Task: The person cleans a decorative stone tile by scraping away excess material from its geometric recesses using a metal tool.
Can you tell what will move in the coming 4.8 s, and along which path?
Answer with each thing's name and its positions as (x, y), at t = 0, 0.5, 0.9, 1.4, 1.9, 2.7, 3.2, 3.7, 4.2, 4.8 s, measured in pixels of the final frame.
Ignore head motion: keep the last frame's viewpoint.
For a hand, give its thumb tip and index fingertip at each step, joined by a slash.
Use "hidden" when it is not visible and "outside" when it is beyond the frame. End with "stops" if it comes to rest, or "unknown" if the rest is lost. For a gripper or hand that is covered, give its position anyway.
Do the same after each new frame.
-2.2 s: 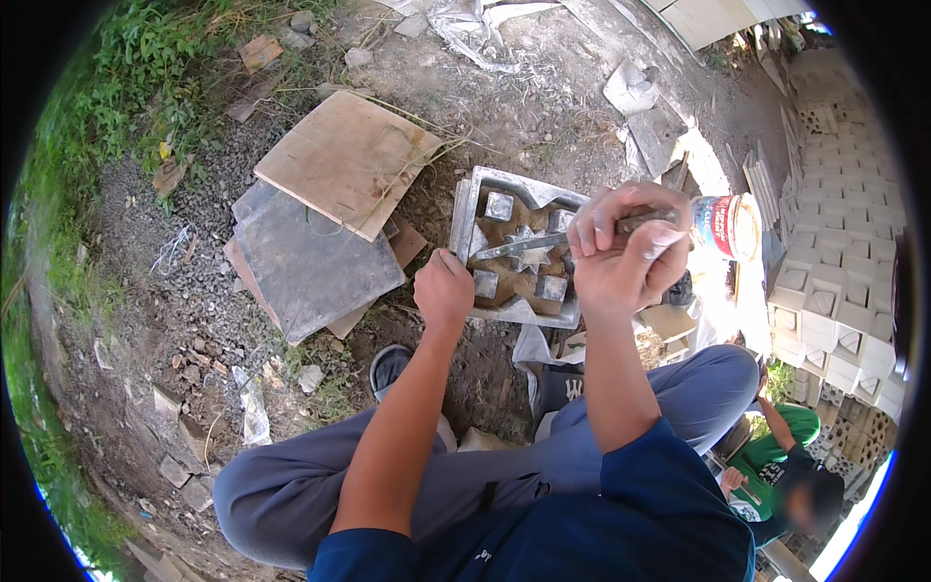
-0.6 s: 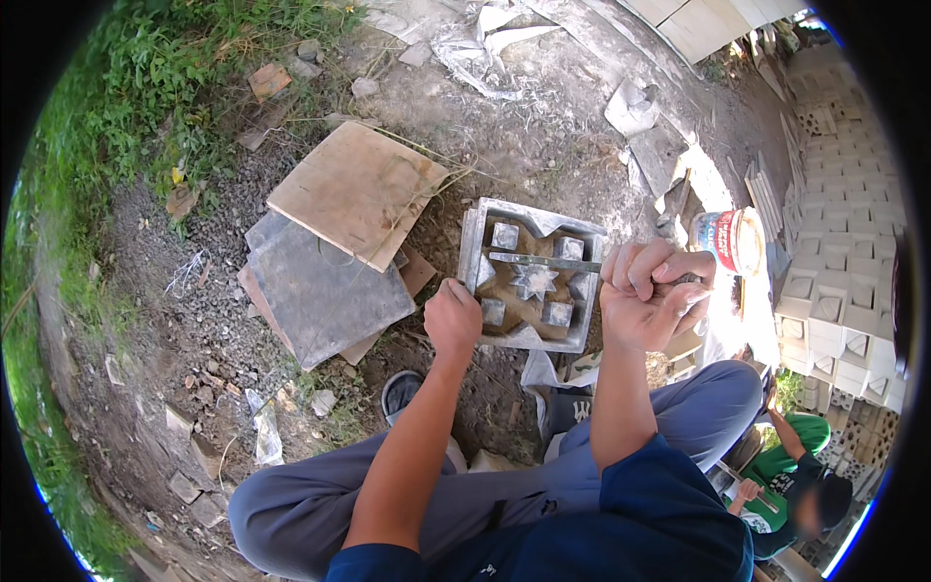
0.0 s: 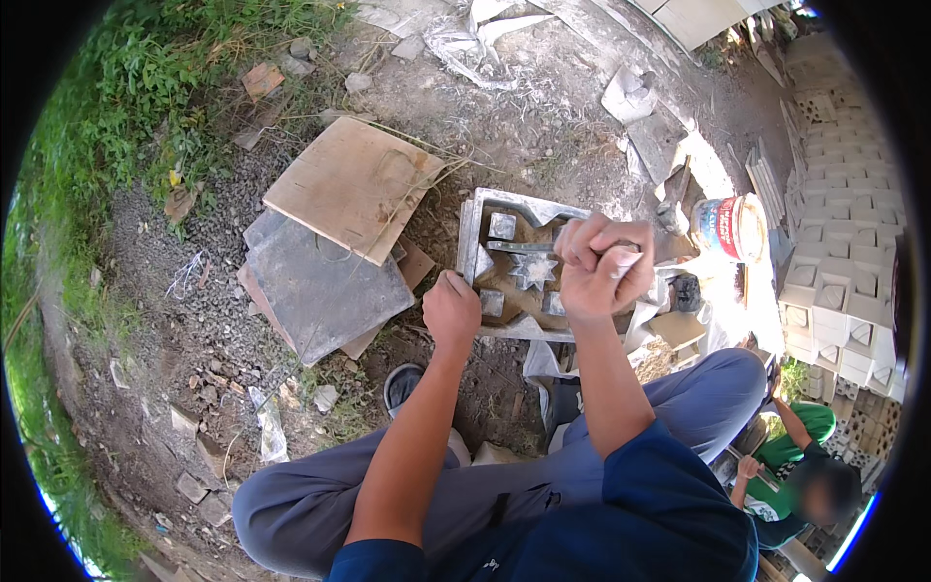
flat metal tamping tool: (541, 249) (518, 249) (516, 251) (539, 241) (525, 242) (552, 253) (513, 257) (495, 248) (493, 249) (502, 255)
right hand: (613, 248)/(592, 236) (586, 252)/(568, 237) (599, 261)/(570, 241) (625, 223)/(591, 222) (606, 208)/(576, 209) (669, 246)/(643, 229) (560, 233)/(560, 222) (532, 209)/(526, 201) (536, 201)/(538, 194) (554, 218)/(571, 209)

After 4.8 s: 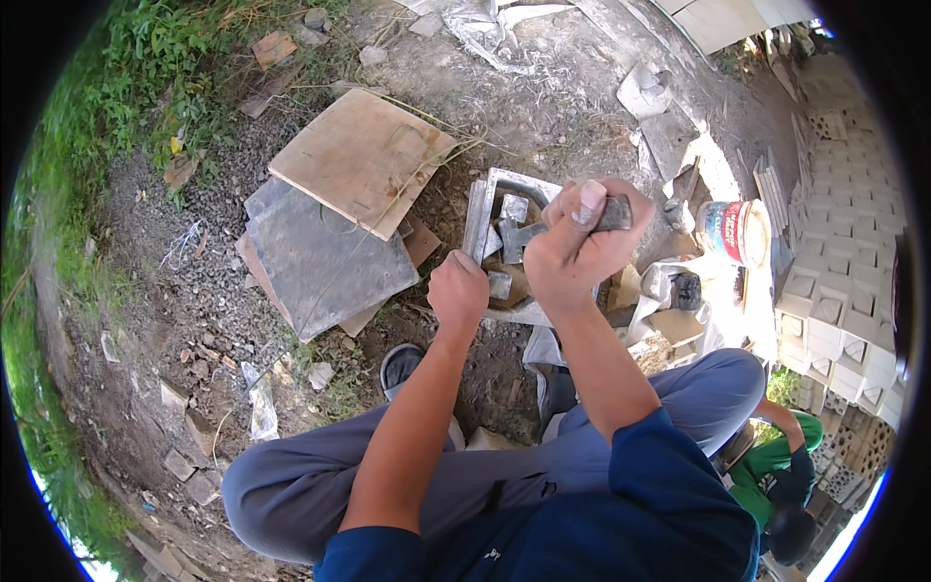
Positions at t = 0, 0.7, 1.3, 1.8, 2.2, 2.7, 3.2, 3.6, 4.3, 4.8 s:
flat metal tamping tool: (529, 233) (526, 225) (526, 235) (534, 230) (543, 234) (547, 238) (536, 233) (527, 232) (535, 242) (549, 273)
right hand: (587, 200)/(603, 193) (571, 218)/(573, 196) (602, 227)/(576, 221) (602, 202)/(583, 203) (611, 196)/(591, 197) (614, 199)/(589, 190) (580, 181)/(568, 185) (582, 188)/(569, 188) (582, 198)/(578, 199) (625, 276)/(618, 268)

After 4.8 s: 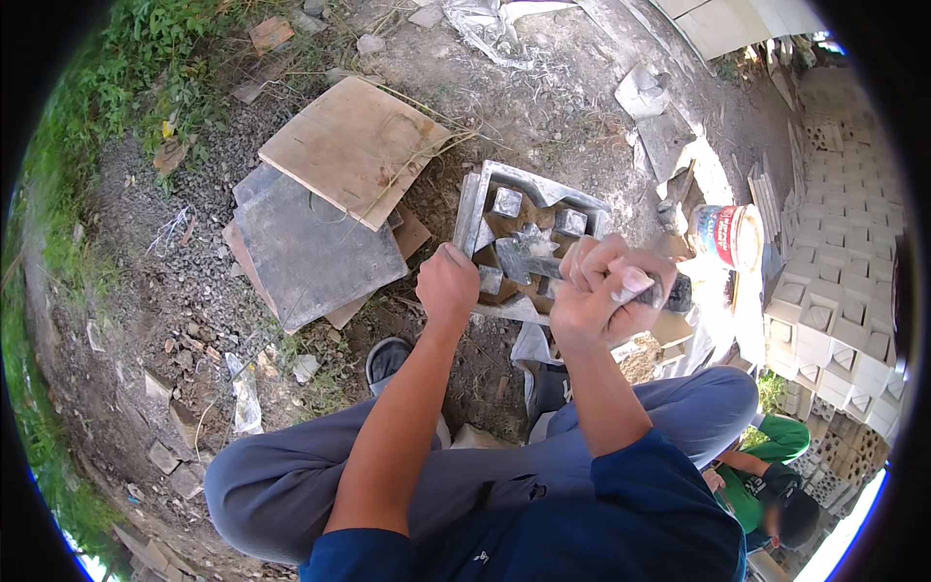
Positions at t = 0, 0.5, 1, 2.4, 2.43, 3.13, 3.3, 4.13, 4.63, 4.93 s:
flat metal tamping tool: (545, 266) (544, 262) (536, 262) (585, 286) (584, 290) (548, 288) (554, 282) (544, 276) (556, 282) (564, 283)
right hand: (624, 272)/(616, 264) (605, 266)/(592, 263) (611, 276)/(592, 273) (707, 387)/(667, 341) (702, 389)/(663, 343) (608, 417)/(590, 335) (620, 416)/(603, 331) (628, 409)/(595, 330) (642, 407)/(611, 322) (633, 423)/(615, 331)

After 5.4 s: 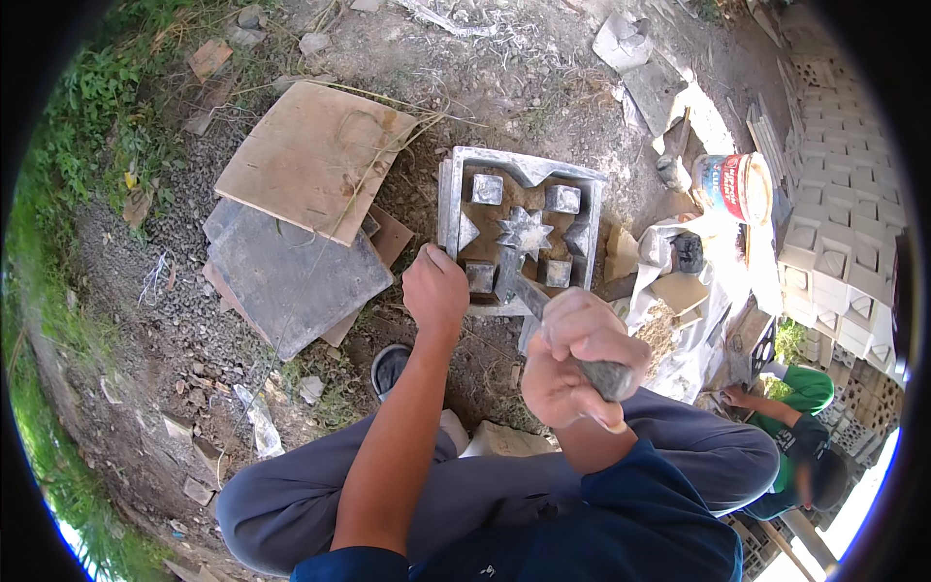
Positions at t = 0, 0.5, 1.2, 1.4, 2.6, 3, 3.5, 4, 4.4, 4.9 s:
flat metal tamping tool: (534, 300) (533, 295) (536, 285) (537, 270) (643, 220) (586, 218) (541, 204) (556, 207) (541, 204) (649, 199)
left hand: (435, 244)/(442, 258) (435, 242)/(444, 257) (436, 244)/(443, 258) (434, 244)/(443, 259) (429, 244)/(437, 259) (434, 242)/(440, 256) (432, 242)/(440, 256) (434, 242)/(442, 256) (432, 243)/(440, 260) (454, 223)/(447, 230)
right hand: (608, 448)/(586, 344) (594, 445)/(581, 347) (652, 422)/(600, 330) (665, 390)/(605, 301) (839, 295)/(763, 294) (784, 299)/(667, 291) (690, 271)/(585, 239) (697, 274)/(595, 246) (691, 250)/(588, 234) (823, 256)/(762, 203)

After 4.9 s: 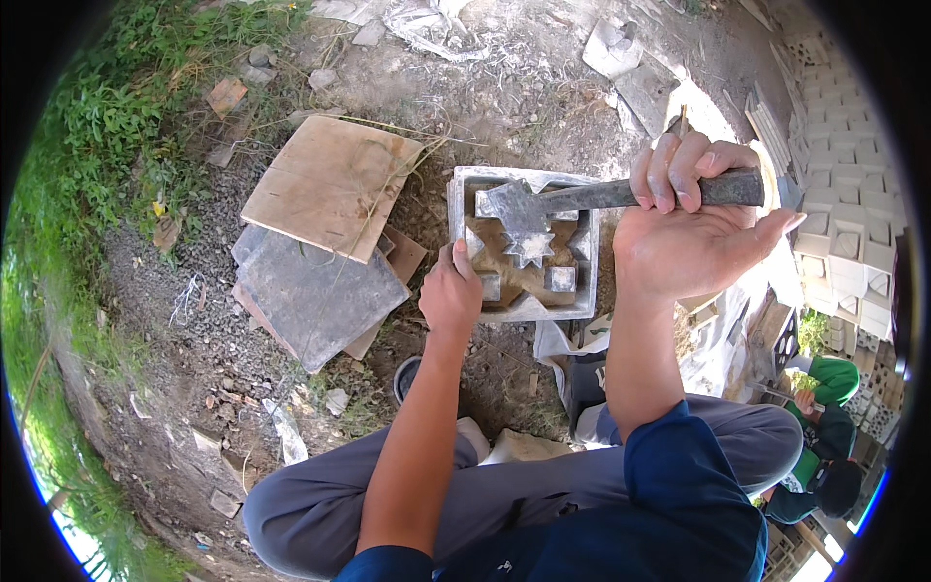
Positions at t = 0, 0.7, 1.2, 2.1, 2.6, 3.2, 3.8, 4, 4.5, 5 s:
flat metal tamping tool: (604, 195) (575, 170) (528, 171) (534, 179) (526, 174) (537, 173) (527, 177) (590, 150) (557, 181) (549, 174)
left hand: (458, 243)/(454, 251) (455, 226)/(459, 258) (452, 227)/(457, 257) (456, 225)/(459, 254) (457, 224)/(460, 253) (456, 227)/(458, 256) (460, 222)/(461, 252) (456, 221)/(459, 258) stops
right hand: (791, 218)/(710, 176) (682, 155)/(623, 136) (586, 115)/(556, 125) (591, 123)/(562, 139) (586, 125)/(553, 137) (619, 131)/(575, 137) (577, 119)/(551, 128) (769, 127)/(674, 107) (676, 171)/(589, 168) (638, 154)/(570, 151)

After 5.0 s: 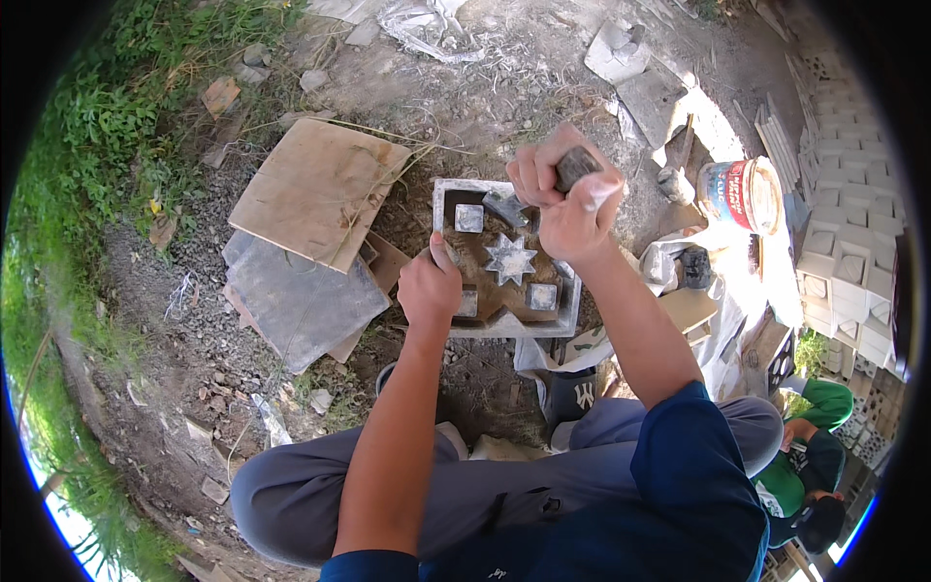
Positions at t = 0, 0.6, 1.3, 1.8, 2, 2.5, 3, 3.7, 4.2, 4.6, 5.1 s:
flat metal tamping tool: (514, 208) (512, 213) (516, 232) (520, 216) (517, 218) (500, 220) (484, 216) (503, 231) (506, 224) (487, 215) (493, 218)
right hand: (612, 193)/(544, 177) (534, 139)/(525, 180) (519, 173)/(506, 180) (522, 119)/(521, 176) (536, 124)/(531, 177) (524, 134)/(518, 174) (487, 144)/(503, 189) (562, 163)/(539, 194) (568, 142)/(551, 183) (518, 125)/(509, 171) (535, 135)/(524, 172)

